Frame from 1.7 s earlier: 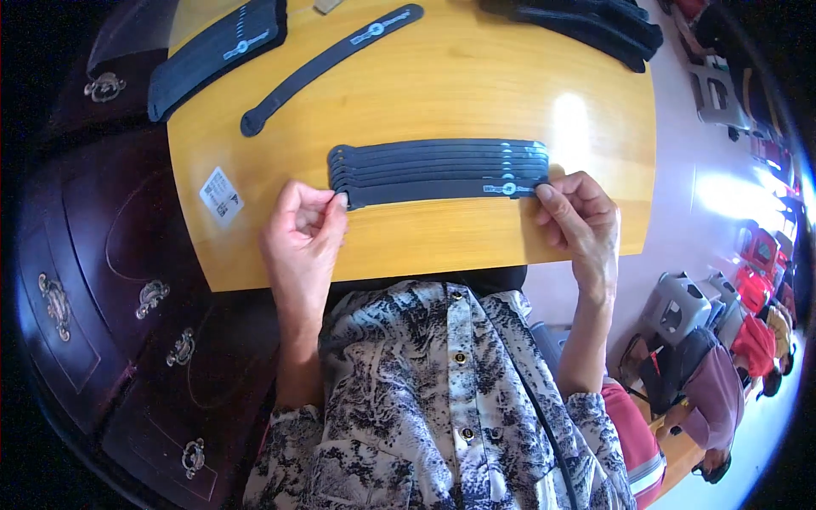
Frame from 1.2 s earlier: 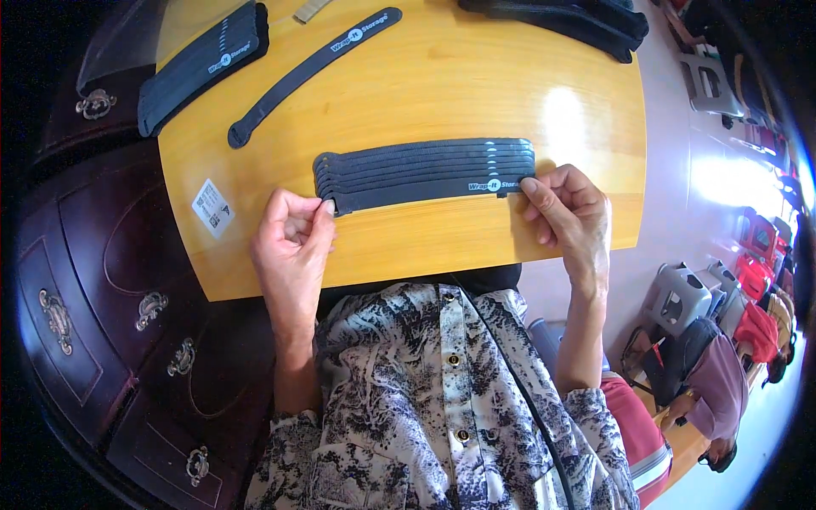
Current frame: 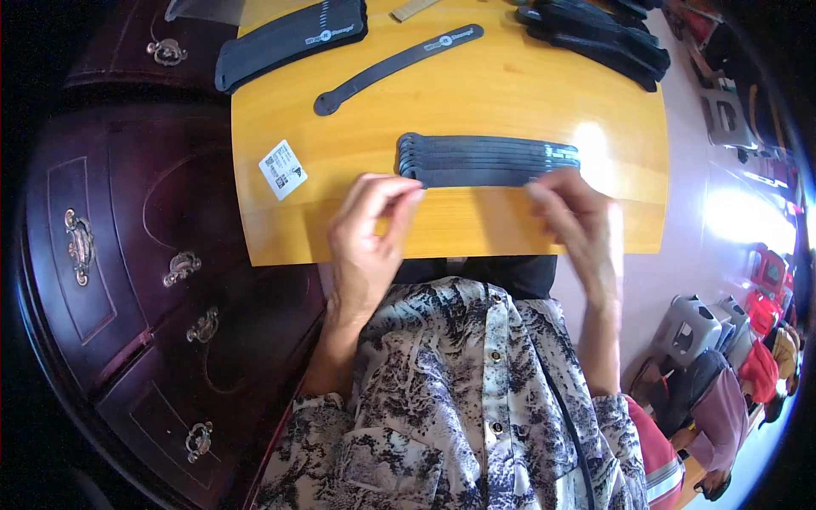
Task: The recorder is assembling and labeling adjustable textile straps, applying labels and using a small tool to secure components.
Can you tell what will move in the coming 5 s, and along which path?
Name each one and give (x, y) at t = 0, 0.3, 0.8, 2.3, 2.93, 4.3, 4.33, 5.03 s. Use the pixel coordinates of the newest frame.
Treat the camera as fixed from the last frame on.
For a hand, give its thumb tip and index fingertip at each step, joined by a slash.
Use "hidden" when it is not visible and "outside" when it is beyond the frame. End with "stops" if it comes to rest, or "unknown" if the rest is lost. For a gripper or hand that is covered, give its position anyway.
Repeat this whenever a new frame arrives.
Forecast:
black strap with white logo: (485, 178) (467, 179) (493, 182) (523, 168) stops
black strap with white logo: (395, 62) (395, 62) (395, 62) (480, 111) (524, 127) (520, 115) (519, 115) (538, 121)
left hand: (416, 189)/(413, 182) (449, 182)/(446, 176) (441, 184)/(438, 181) (435, 181)/(436, 159) (505, 202)/(504, 179) (494, 190)/(492, 176) (493, 190)/(492, 176) (479, 177)/(483, 167)
right hand: (536, 188)/(536, 196) (488, 169)/(491, 180) (572, 159)/(574, 188) (461, 180)/(462, 172) (532, 205)/(528, 194) (518, 189)/(511, 186) (517, 189)/(510, 186) (499, 178)/(504, 178)

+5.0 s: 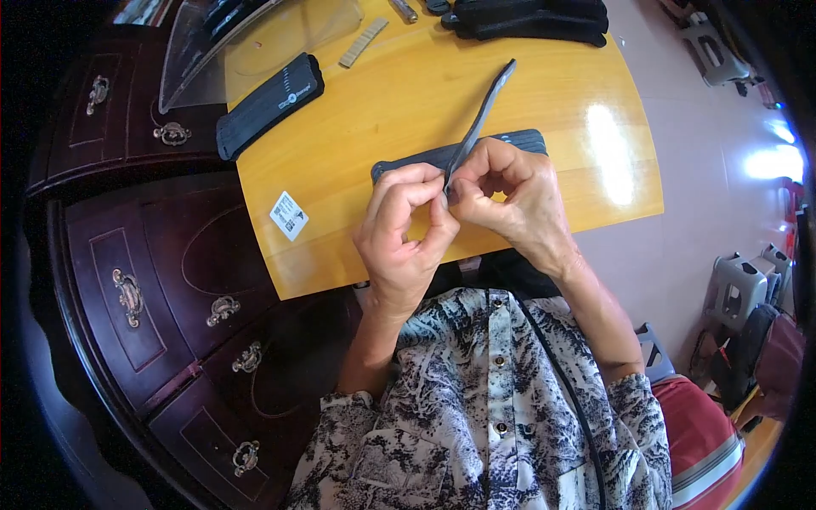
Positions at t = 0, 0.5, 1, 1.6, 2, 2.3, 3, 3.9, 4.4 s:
black strap with white logo: (478, 125) (448, 118) (435, 120) (468, 114) (457, 135) (443, 89) (358, 94) (679, 14) (608, 67)
black strap with white logo: hidden hidden hidden hidden hidden hidden hidden (460, 132) (414, 122)
left hand: (441, 195)/(436, 185) (434, 195)/(431, 184) (443, 196)/(435, 189) (432, 197)/(424, 189) (406, 219)/(412, 208) (395, 211)/(390, 203) (419, 189)/(420, 170) (397, 263)/(396, 252) (372, 231)/(373, 222)
right hand: (457, 191)/(465, 189) (459, 190)/(458, 184) (451, 196)/(464, 191) (446, 200)/(453, 194) (453, 205)/(452, 208) (409, 262)/(405, 185) (435, 143)/(408, 143) unknown

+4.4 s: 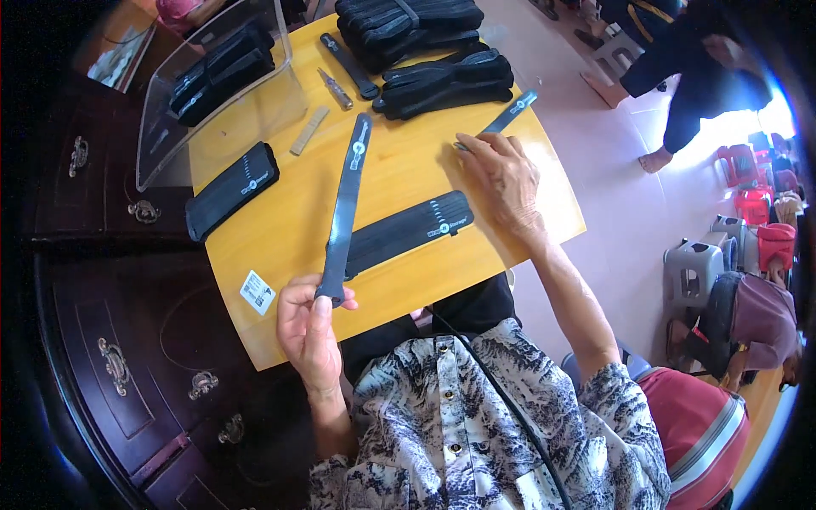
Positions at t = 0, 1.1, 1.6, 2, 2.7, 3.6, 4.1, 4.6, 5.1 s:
black strap with white logo: (501, 122) (486, 155) stops
black strap with white logo: (344, 208) (327, 225) (330, 219) (338, 219) (332, 220) (348, 213) stops
left hand: (323, 300)/(323, 292) (328, 278)/(326, 262) (364, 262)/(361, 255) (371, 264)/(369, 256) (372, 262)/(365, 254) (374, 270)/(369, 265) (376, 268)/(369, 263) (383, 266)/(370, 260) (377, 263)/(371, 261)
right hand: (468, 160)/(465, 141) (349, 281)/(342, 259) (383, 261)/(381, 251) (389, 264)/(388, 255) (389, 260)/(387, 253) (387, 262)/(385, 260) (386, 266)/(393, 264) (384, 261)/(399, 260) (383, 259)/(396, 261)

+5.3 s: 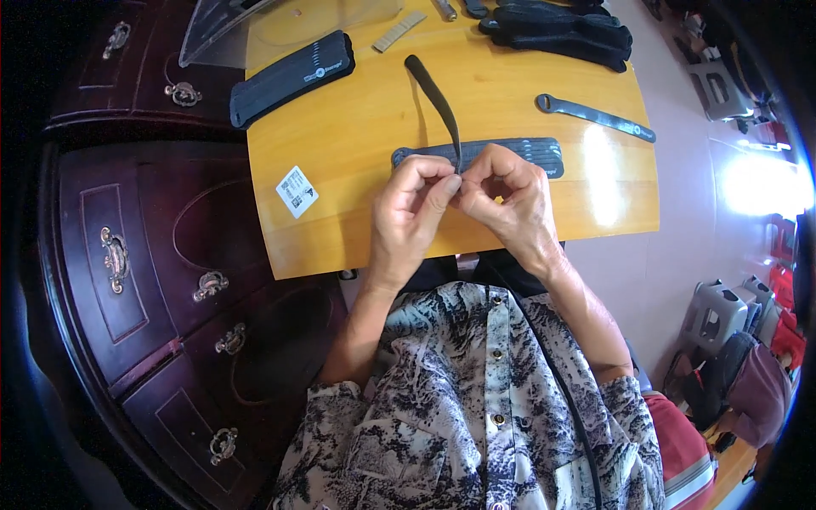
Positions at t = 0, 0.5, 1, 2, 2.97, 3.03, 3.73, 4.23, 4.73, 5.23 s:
black strap with white logo: (444, 110) (433, 108) (423, 99) (387, 98) (499, 49) (496, 51) outside (719, 162) (608, 222) (466, 245)
black strap with white logo: hidden hidden hidden hidden (466, 116) (466, 112) (467, 75) (409, 100) (395, 95) (390, 101)
left hand: (454, 182)/(448, 178) (437, 170)/(447, 169) (450, 150)/(461, 139) (347, 154)/(377, 125) (437, 172)/(450, 170) (433, 174)/(445, 171) (398, 150)/(407, 158) (346, 119)/(347, 130) (323, 113)/(321, 123) (460, 255)/(465, 248)
right hand: (460, 187)/(475, 191) (475, 171)/(475, 174) (469, 139)/(450, 122) (369, 179)/(370, 59) outside/(495, 5) outside unknown

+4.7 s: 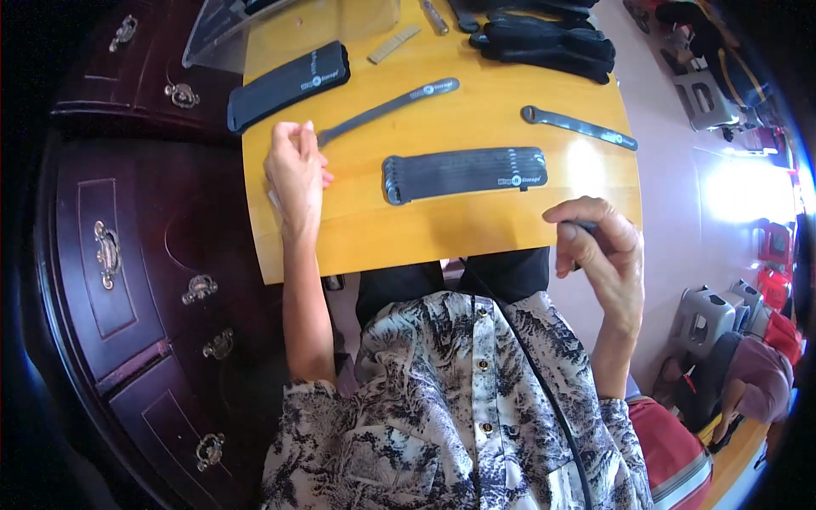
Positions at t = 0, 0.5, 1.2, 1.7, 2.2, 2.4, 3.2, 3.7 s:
black strap with white logo: (584, 227) (447, 253) (472, 232) (460, 225) (462, 215) stops
left hand: (313, 125)/(311, 135) (441, 262)/(447, 256) (395, 231)/(397, 229) (378, 233)/(384, 223) (377, 226)/(377, 217) (377, 224)/(377, 215) (383, 222)/(379, 225) (384, 221)/(376, 227)
right hand: (560, 231)/(545, 214) (460, 271)/(446, 216) (518, 239)/(524, 240) (547, 218)/(543, 219) (559, 212)/(557, 216) (559, 212)/(562, 217) (559, 205)/(564, 214) (559, 203)/(564, 213)

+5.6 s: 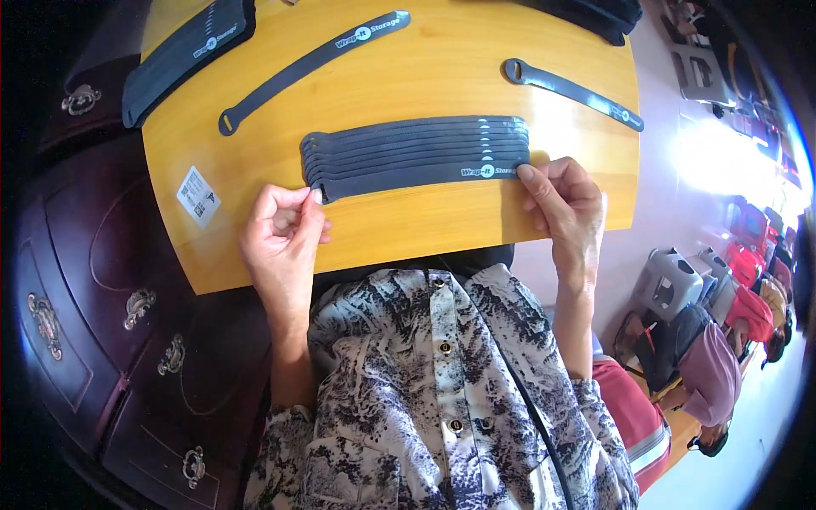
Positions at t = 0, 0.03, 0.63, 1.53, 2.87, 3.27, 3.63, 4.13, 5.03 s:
left hand: (318, 193)/(311, 199) (318, 192)/(312, 199) (316, 194)/(308, 200) (321, 188)/(315, 195) (297, 151)/(309, 134) (293, 168)/(312, 143) (295, 171)/(315, 149) (299, 173)/(318, 151) (296, 180)/(326, 159)
right hand: (526, 169)/(534, 185) (526, 169)/(534, 185) (523, 167)/(530, 183) (521, 157)/(539, 165) (433, 212)/(444, 208) (434, 213)/(446, 209) (435, 212)/(447, 208) (436, 210)/(451, 208) (440, 205)/(453, 205)

